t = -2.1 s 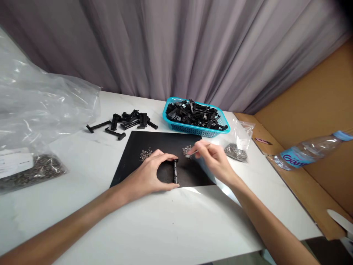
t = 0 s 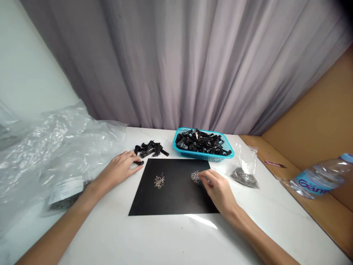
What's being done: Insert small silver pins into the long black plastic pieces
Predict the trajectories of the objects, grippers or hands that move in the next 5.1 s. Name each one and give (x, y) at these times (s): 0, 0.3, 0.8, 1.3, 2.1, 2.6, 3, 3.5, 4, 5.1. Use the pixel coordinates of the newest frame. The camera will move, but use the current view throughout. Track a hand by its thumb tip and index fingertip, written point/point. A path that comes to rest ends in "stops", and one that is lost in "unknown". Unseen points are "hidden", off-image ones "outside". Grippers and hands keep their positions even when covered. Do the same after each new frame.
long black plastic piece: (138, 163) (146, 160) (177, 179) (185, 185) (183, 189) (184, 194) stops
thin metal tool: (202, 175) (206, 174) (203, 178) (200, 179) (197, 184) (196, 184) (196, 186) (199, 194) hidden hidden
left hand: (144, 165)/(142, 163) (155, 162)/(151, 163) (181, 182)/(183, 179) (188, 197)/(189, 175) (188, 204)/(187, 175) (188, 208)/(189, 183) (189, 209)/(189, 183) (188, 206)/(190, 181) (187, 204)/(191, 182) (189, 208)/(191, 185)
right hand: (203, 177)/(197, 178) (204, 173)/(198, 172) (198, 176)/(194, 178) (193, 181)/(191, 181) (189, 185)/(188, 188) (192, 185)/(188, 184) (191, 185)/(186, 185) (190, 185)/(188, 187) stops

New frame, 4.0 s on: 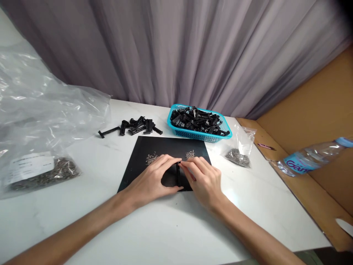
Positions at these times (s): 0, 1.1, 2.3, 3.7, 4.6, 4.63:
thin metal tool: hidden hidden hidden (192, 161) (200, 162) (200, 162)
right hand: (184, 164)/(182, 166) (186, 166)/(182, 167) (185, 166)/(184, 166) (185, 161)/(181, 162) (204, 144)/(193, 158) (204, 144)/(194, 159)

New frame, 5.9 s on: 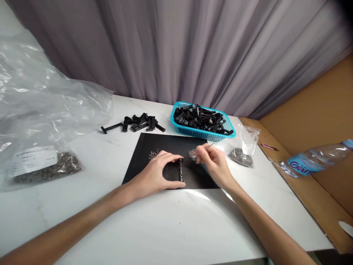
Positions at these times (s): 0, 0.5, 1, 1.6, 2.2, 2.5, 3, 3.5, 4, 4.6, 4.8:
long black plastic piece: (181, 170) (144, 137) (146, 138) (160, 148) (164, 153) (165, 154) (165, 153) (164, 153) (167, 157) (167, 159) (168, 160)
thin metal tool: (207, 146) hidden hidden (184, 156) (189, 157) (186, 160) (180, 162) hidden hidden hidden hidden
left hand: (183, 184)/(183, 159) (151, 143)/(147, 126) (151, 144)/(148, 126) (161, 159)/(163, 133) (166, 164)/(166, 141) (167, 164)/(167, 142) (165, 161)/(167, 141) (163, 160)/(167, 143) (166, 163)/(169, 145) (166, 165)/(171, 148) (166, 166)/(172, 149)
right hand: (197, 149)/(194, 159) (180, 160)/(166, 151) (162, 151)/(158, 148) (178, 156)/(174, 154) (177, 155)/(174, 153) (174, 158)/(171, 159) (169, 162)/(167, 162) (168, 166)/(164, 164) (168, 169)/(168, 168) (169, 172)/(167, 172) (169, 172)/(166, 172)

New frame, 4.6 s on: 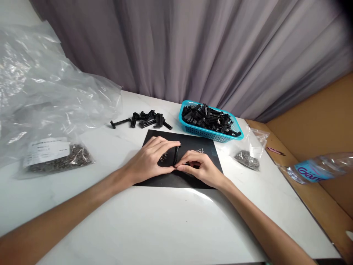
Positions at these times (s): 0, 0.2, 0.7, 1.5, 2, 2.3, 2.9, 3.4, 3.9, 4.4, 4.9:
left hand: (174, 162)/(181, 145) (174, 162)/(181, 146) (175, 161)/(181, 142) (175, 161)/(182, 144) (175, 161)/(181, 142) (176, 162)/(181, 142) (177, 164)/(181, 145) (178, 165)/(183, 146) (178, 165)/(184, 149) (177, 164)/(186, 150) (179, 167)/(180, 144)
right hand: (178, 169)/(176, 169) (178, 169)/(175, 169) (177, 164)/(177, 166) (178, 169)/(175, 169) (178, 163)/(177, 165) (177, 163)/(177, 165) (180, 170)/(181, 171) (180, 169)/(180, 171) (179, 172)/(178, 173) (176, 173)/(179, 173) (201, 146)/(190, 160)

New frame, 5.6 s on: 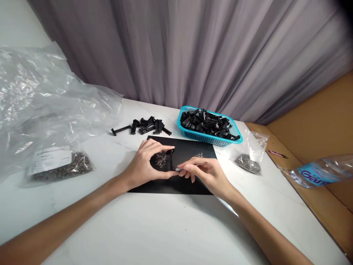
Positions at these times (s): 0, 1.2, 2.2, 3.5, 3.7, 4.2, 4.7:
long black plastic piece: (121, 130) (121, 130) (123, 126) (154, 136) (158, 138) (154, 140) (165, 147)
thin metal tool: (186, 168) (183, 161) hidden hidden hidden hidden hidden
left hand: (174, 169)/(174, 150) (172, 166)/(175, 149) (122, 130)/(121, 125) (162, 147)/(156, 127) (164, 149)/(158, 128) (167, 149)/(160, 131) (167, 145)/(173, 140)
right hand: (184, 166)/(178, 169) (172, 166)/(175, 162) (223, 134)/(220, 136) (200, 148)/(201, 157) (197, 151)/(198, 156) (195, 156)/(195, 151) (199, 153)/(196, 155)

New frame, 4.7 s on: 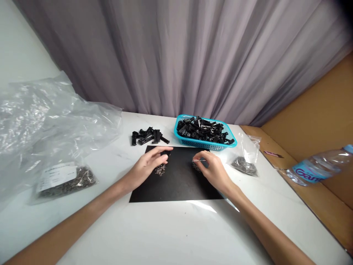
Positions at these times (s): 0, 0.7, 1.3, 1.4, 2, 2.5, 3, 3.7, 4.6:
long black plastic piece: (164, 157) (173, 168) (174, 170) (174, 169) (173, 170) (173, 170) (174, 170) (181, 178) (181, 179)
thin metal tool: hidden (192, 165) (192, 167) (193, 168) (188, 173) (187, 175) (187, 176) (190, 167) (189, 171)
left hand: (166, 155)/(172, 149) (177, 180)/(177, 155) (178, 182)/(178, 157) (178, 182)/(178, 156) (177, 180)/(177, 157) (174, 179)/(176, 158) (174, 179)/(177, 159) (183, 191)/(184, 166) (184, 192)/(183, 167)
right hand: (197, 160)/(194, 162) (188, 166)/(183, 166) (185, 172)/(184, 171) (185, 174)/(183, 171) (181, 176)/(181, 177) (178, 179)/(178, 180) (177, 180)/(176, 181) (186, 167)/(184, 169) (188, 170)/(183, 169)

